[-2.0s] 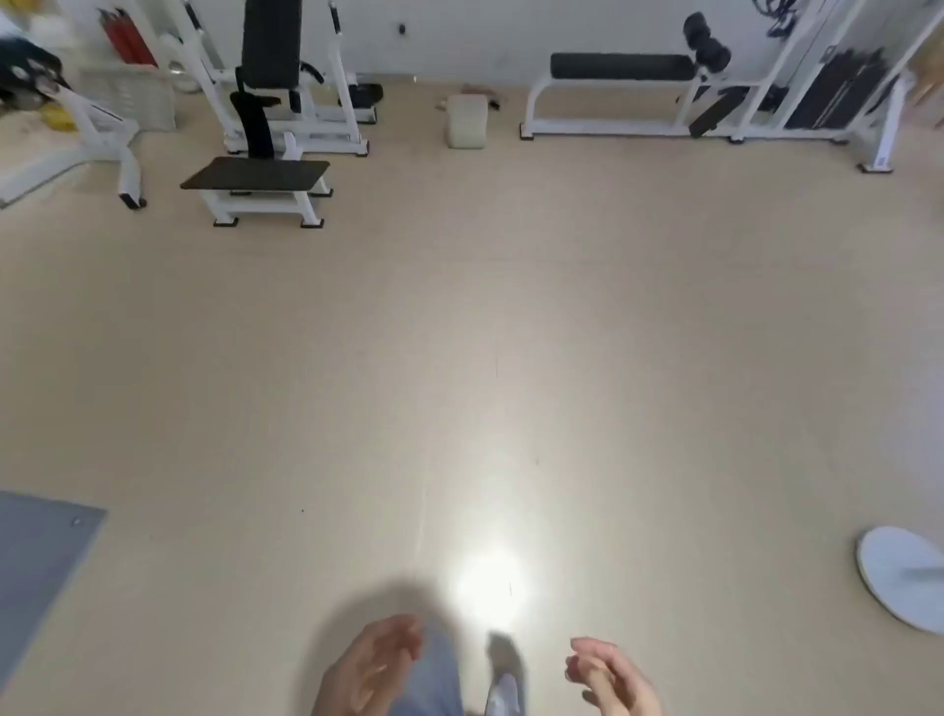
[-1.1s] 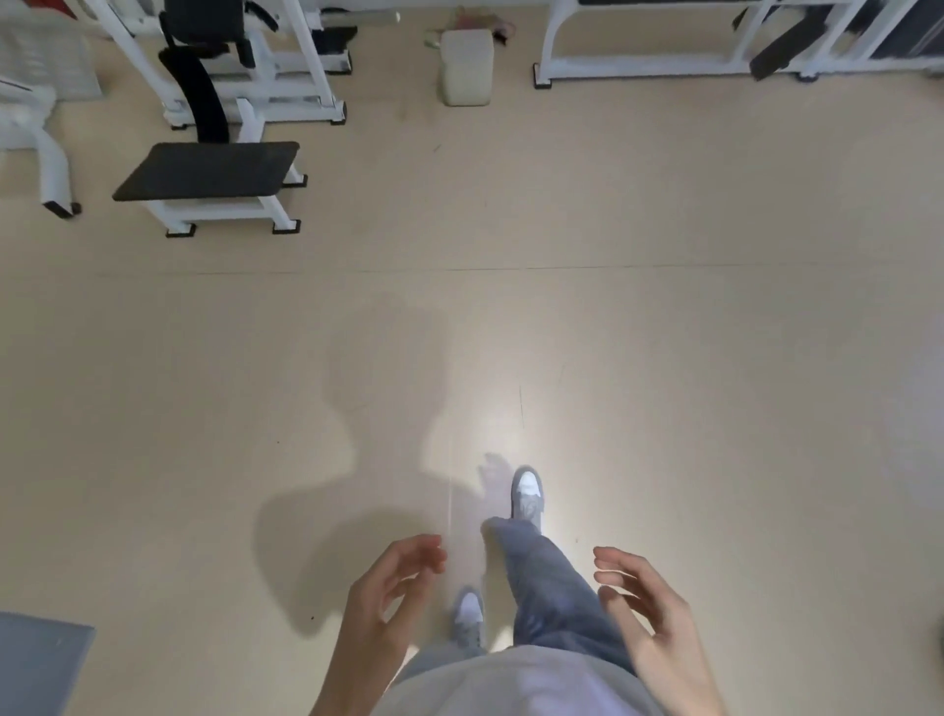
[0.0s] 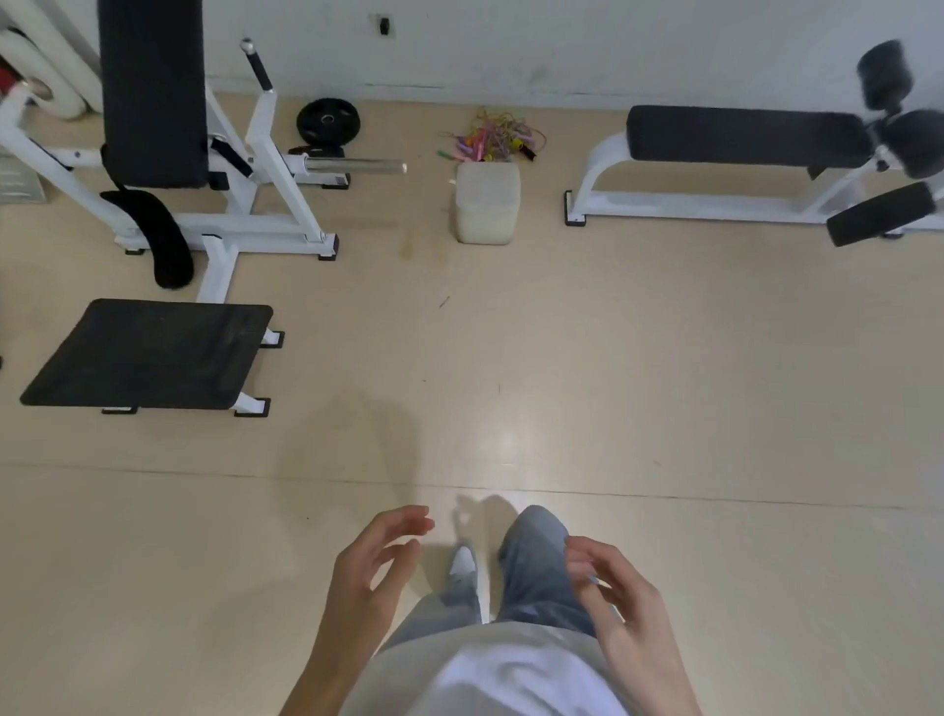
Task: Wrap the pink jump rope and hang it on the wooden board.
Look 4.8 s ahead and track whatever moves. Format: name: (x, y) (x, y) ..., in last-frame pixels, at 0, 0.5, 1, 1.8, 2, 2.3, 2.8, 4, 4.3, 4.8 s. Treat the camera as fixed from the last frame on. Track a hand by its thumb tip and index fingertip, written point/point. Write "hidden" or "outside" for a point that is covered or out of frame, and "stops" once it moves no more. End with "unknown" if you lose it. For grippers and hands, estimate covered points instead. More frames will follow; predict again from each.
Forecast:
left hand: (416, 546)/(431, 518) (448, 204)/(454, 184) (414, 54)/(419, 31) outside outside outside outside (489, 37)/(494, 31) (486, 46)/(490, 43) (478, 102)/(482, 103)
right hand: (576, 576)/(563, 554) (555, 220)/(543, 200) (499, 62)/(491, 45) outside outside outside outside (518, 65)/(521, 54) (502, 67)/(502, 63) (495, 121)/(495, 122)

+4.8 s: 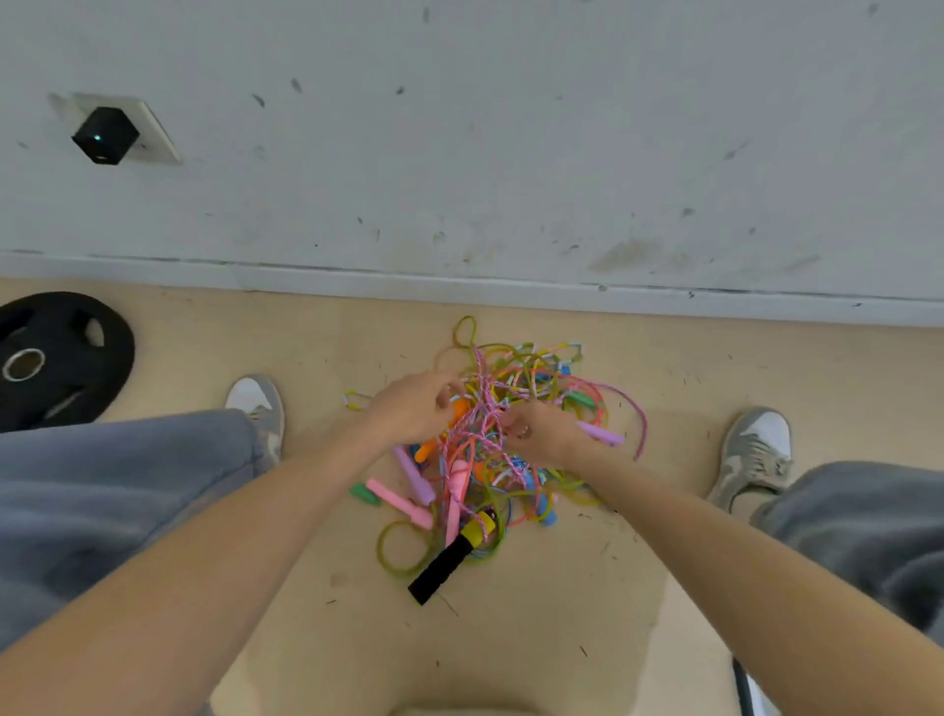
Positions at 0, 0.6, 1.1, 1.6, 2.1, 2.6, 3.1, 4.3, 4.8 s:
pink jump rope with black and yellow handles: (487, 450) (498, 443) (534, 421) (521, 477) (529, 489) (504, 327) (521, 307) (462, 310) (429, 224)
left hand: (446, 408)/(462, 396) (476, 422)/(489, 377) (461, 349)/(474, 315) (481, 535)/(455, 515) (500, 511)/(491, 523) (489, 342)/(468, 352) (486, 254)/(501, 292) (489, 358)/(486, 350) (457, 254)/(448, 243)
right hand: (508, 441)/(507, 428) (491, 399)/(494, 409) (668, 126)/(651, 127) (605, 451)/(603, 439) (590, 477)/(591, 451) (586, 307)/(573, 314) (579, 284)/(595, 310) (544, 325)/(554, 231) (533, 322)/(512, 304)

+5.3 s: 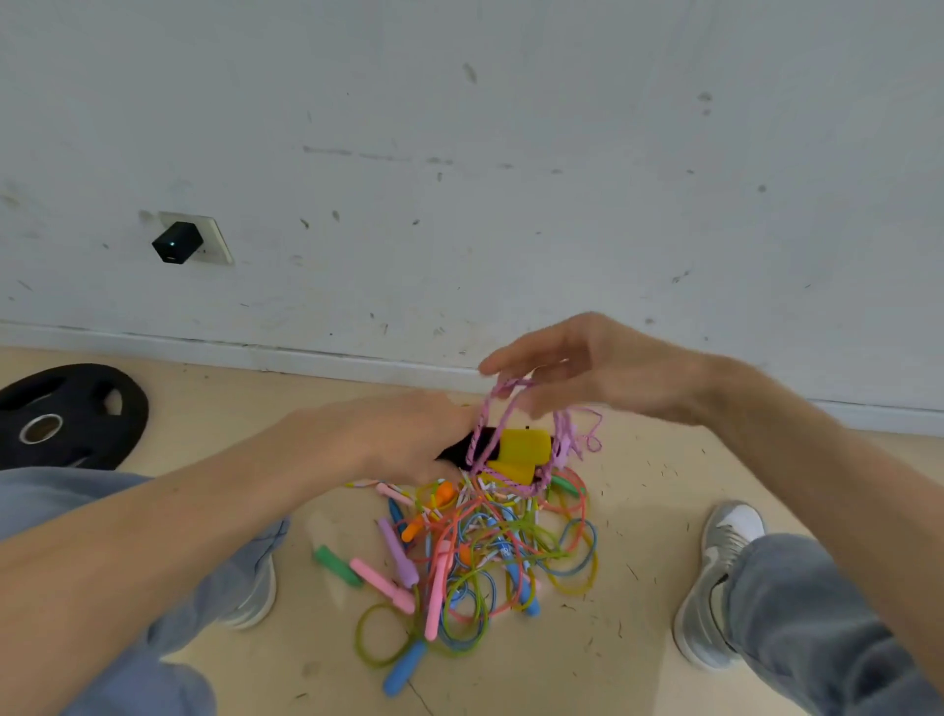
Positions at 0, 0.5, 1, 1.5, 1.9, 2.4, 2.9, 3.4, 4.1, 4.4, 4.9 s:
pink jump rope with black and yellow handles: (494, 447) (470, 347) (417, 346) (498, 444) (482, 343) (418, 353) (506, 429) (434, 332) (498, 430) (489, 363) (419, 309)
left hand: (467, 473)/(474, 440) (476, 395)/(470, 383) (392, 393)/(378, 379) (456, 446)/(461, 433) (458, 386)/(446, 360) (402, 389)/(375, 365) (472, 450)/(471, 418) (427, 370)/(400, 322) (462, 437)/(474, 404) (471, 403)/(473, 369) (408, 346)/(388, 321)
right hand: (525, 406)/(496, 380) (523, 400)/(514, 421) (458, 461)/(499, 481) (511, 350)/(513, 358) (502, 392)/(480, 402) (498, 442)/(503, 460) (531, 366)/(529, 363) (512, 412)/(524, 438) (506, 378)/(517, 363) (514, 402)/(525, 408) (501, 405)/(501, 431)

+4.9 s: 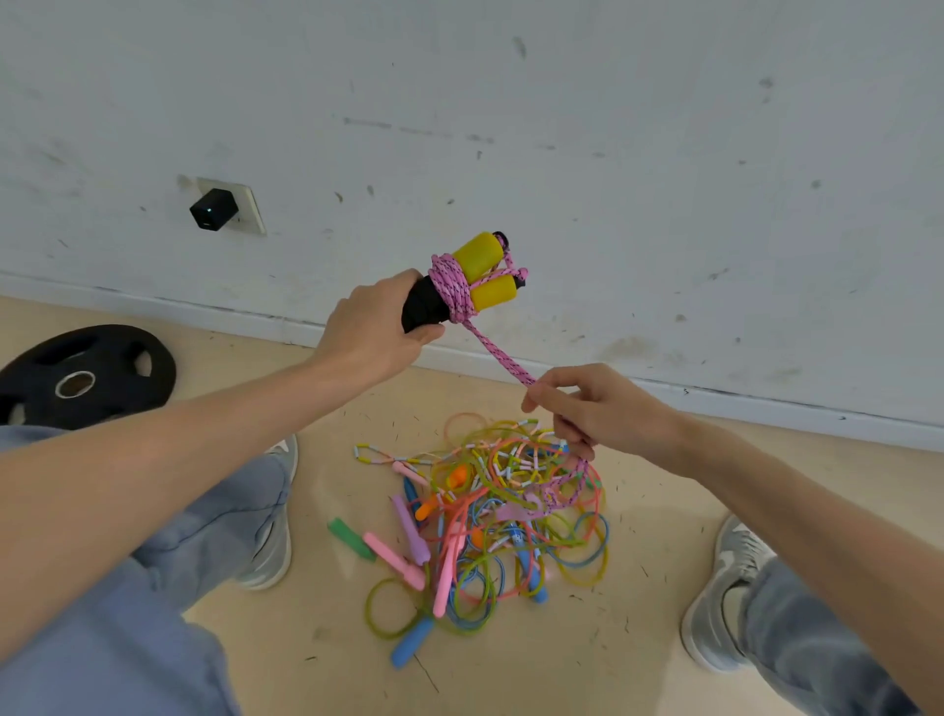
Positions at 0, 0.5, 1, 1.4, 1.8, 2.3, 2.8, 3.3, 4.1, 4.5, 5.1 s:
pink jump rope with black and yellow handles: (454, 288) (456, 282) (486, 294) (473, 258) (479, 270) (441, 258) (446, 255) (465, 255) (436, 225) (466, 205) (444, 258)
yellow-green jump rope with lilac handles: (521, 509) (477, 457) (548, 540) (478, 524) (588, 501) (520, 491) (525, 498) (506, 505) (546, 450) (551, 435) (570, 494)
left hand: (440, 325)/(421, 298) (446, 321)/(424, 294) (492, 339)/(484, 325) (477, 304)/(469, 285) (473, 315)/(453, 242) (449, 300)/(420, 227) (493, 267)/(462, 287) (518, 266)/(500, 277) (493, 224)/(472, 240) (512, 187)/(504, 219) (488, 248)/(467, 276)
right hand: (531, 390)/(529, 416) (552, 363)/(547, 389) (537, 366)/(531, 396) (552, 375)/(551, 402) (604, 402)/(592, 420) (576, 364)/(577, 383) (543, 387)/(524, 386) (563, 397)/(556, 408) (588, 425)/(600, 460) (572, 417)/(590, 453) (534, 446)/(553, 447)

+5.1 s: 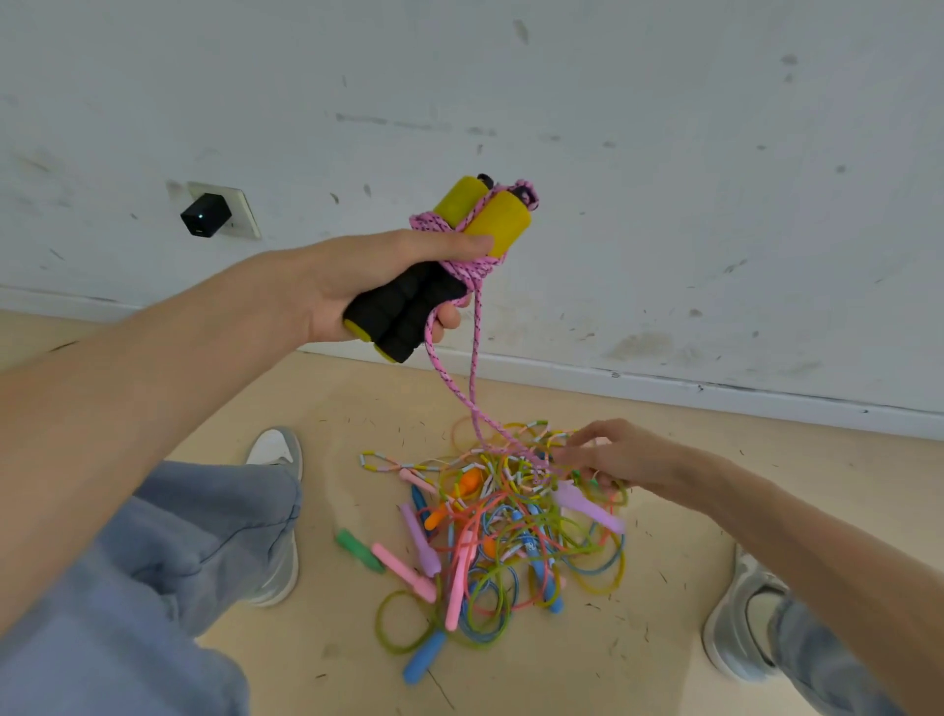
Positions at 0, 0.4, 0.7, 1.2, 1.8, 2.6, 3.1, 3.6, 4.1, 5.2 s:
pink jump rope with black and yellow handles: (447, 263) (472, 303) (468, 302) (446, 284) (498, 305) (455, 355) (541, 431) (503, 368) (489, 366) (497, 394)
yellow-green jump rope with lilac handles: (587, 506) (500, 442) (519, 426) (545, 405) (555, 463) stops
left hand: (495, 252)/(473, 281) (529, 306)/(499, 327) (527, 308)/(498, 321) (503, 287)/(475, 299) (552, 310)/(523, 329) (456, 418)/(430, 343) (558, 506)/(579, 423) (503, 420)/(493, 364) (492, 409)/(473, 404) (532, 386)/(517, 420)
right hand: (547, 456)/(567, 456) (558, 420)/(543, 412) (555, 421)/(543, 417) (590, 404)/(579, 400) (526, 403)/(491, 349) (510, 388)/(518, 426) (559, 372)/(551, 369) (540, 421)/(518, 443) (529, 444)/(556, 470) (603, 351)/(586, 348)

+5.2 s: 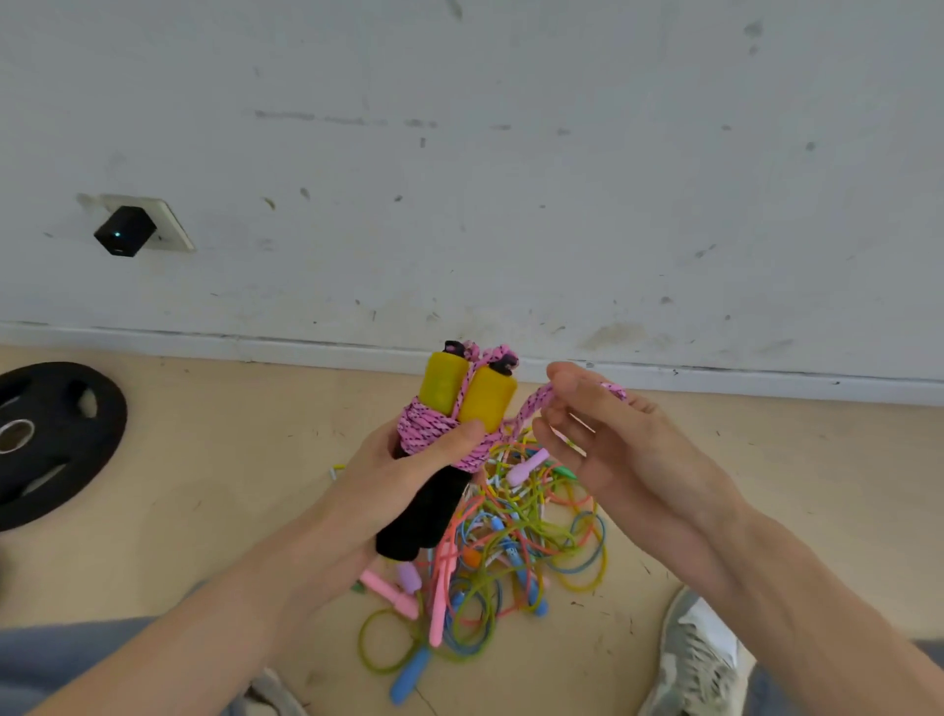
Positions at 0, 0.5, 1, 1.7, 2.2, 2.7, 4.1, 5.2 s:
pink jump rope with black and yellow handles: (447, 440) (474, 436) (474, 428) (445, 423) (427, 421) (437, 419) (472, 454) (479, 473)
left hand: (485, 428)/(475, 457) (516, 429)/(507, 419) (517, 421)/(500, 416) (485, 415)/(467, 418) (470, 408)/(450, 410) (474, 410)/(457, 410) (513, 456)/(489, 434) (508, 463)/(496, 448)
right hand: (558, 391)/(542, 381) (600, 364)/(567, 377) (594, 381)/(572, 380) (638, 352)/(628, 393) (603, 412)/(607, 384) (603, 388)/(598, 392) (517, 428)/(524, 424) (523, 437)/(520, 429)

